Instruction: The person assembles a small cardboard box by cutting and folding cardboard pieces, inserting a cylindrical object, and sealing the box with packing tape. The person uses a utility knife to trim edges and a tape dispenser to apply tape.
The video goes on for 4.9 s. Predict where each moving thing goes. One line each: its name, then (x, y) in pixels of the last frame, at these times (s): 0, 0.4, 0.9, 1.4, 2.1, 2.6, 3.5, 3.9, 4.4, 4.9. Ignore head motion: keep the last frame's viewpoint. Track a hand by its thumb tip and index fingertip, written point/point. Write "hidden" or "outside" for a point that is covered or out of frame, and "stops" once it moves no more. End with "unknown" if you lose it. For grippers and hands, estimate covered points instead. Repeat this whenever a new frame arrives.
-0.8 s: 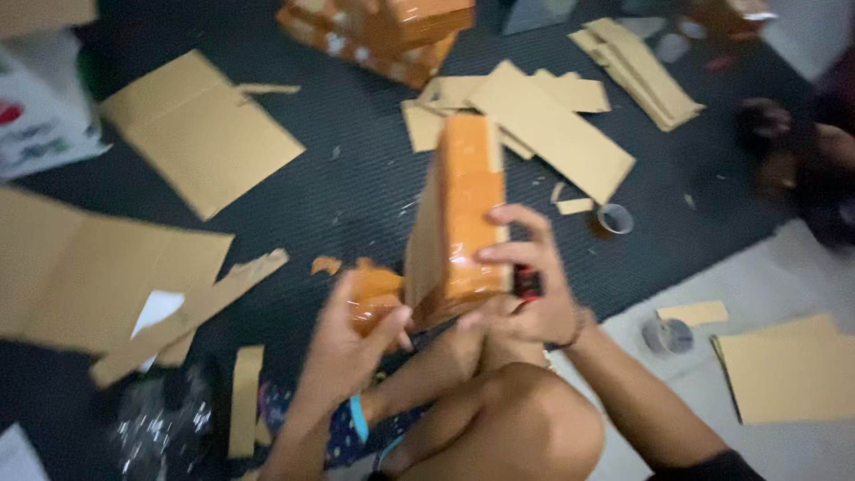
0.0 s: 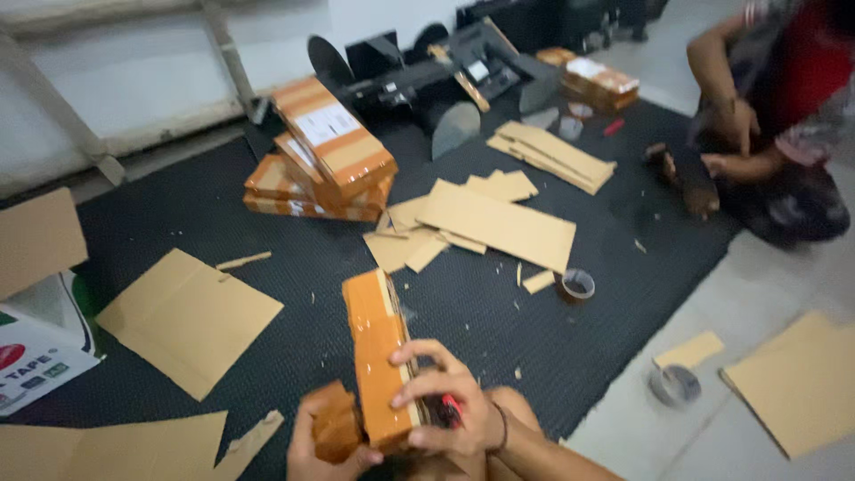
long cardboard box with orange tape: (381, 358) (386, 354) (358, 331) (358, 331) (358, 331) (358, 331) (358, 331) (358, 331) (386, 334) (391, 344)
roll of orange packing tape: (337, 428) (333, 425) outside (444, 470) (425, 436) (423, 447) (437, 453) stops
red utility knife: (452, 406) (473, 394) (497, 433) (426, 275) (384, 221) (387, 231) (428, 235) (437, 242) (436, 263) (330, 246)
left hand: (383, 450)/(344, 392) (364, 430)/(337, 397) outside/(428, 467) (439, 466)/(416, 427) (455, 464)/(456, 430) (448, 463)/(450, 442) outside/(474, 473) outside/(472, 478) outside/(472, 476) outside/(481, 478)
right hand: (414, 443)/(400, 403) (447, 423)/(422, 385) outside/(431, 446) (401, 310)/(409, 308) (368, 225)/(384, 239) (372, 245)/(385, 253) (420, 224)/(413, 237) (420, 257)/(423, 250) (423, 262)/(424, 258) (333, 248)/(355, 235)

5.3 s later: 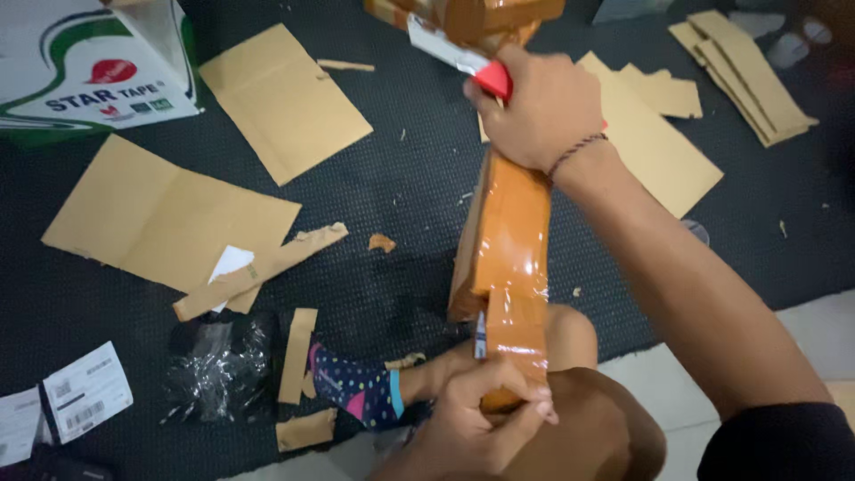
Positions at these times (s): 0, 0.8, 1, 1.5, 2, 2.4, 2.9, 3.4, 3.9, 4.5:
long cardboard box with orange tape: (502, 227) (514, 216) (514, 216) (514, 216) (530, 208) (467, 202) (364, 216) (340, 245) (400, 240) (476, 231)
roll of orange packing tape: (513, 354) (522, 351) (521, 357) (531, 359) (485, 384) (386, 238) (215, 235) (191, 284) (284, 319) (387, 327)
red utility knife: (492, 77) (643, 326) (662, 373) (821, 310) (616, 266) (528, 265) (521, 203) (584, 289) stops
left hand: (542, 410)/(538, 402) (539, 386)/(501, 320) (540, 384)/(501, 323) (551, 375)/(526, 315) (487, 348)/(498, 345) (426, 258)/(373, 213) (270, 244)/(199, 215) (214, 280)/(162, 274) (306, 312)/(271, 307) (397, 314)/(382, 304)
right hand: (471, 87)/(500, 79) (622, 354)/(613, 306) (679, 424)/(646, 346) (694, 381)/(700, 292) (548, 290)/(564, 240) (479, 278)/(473, 248) (507, 210)/(520, 199) (492, 254)/(492, 257) (525, 227)/(529, 230) (510, 234)/(528, 212)

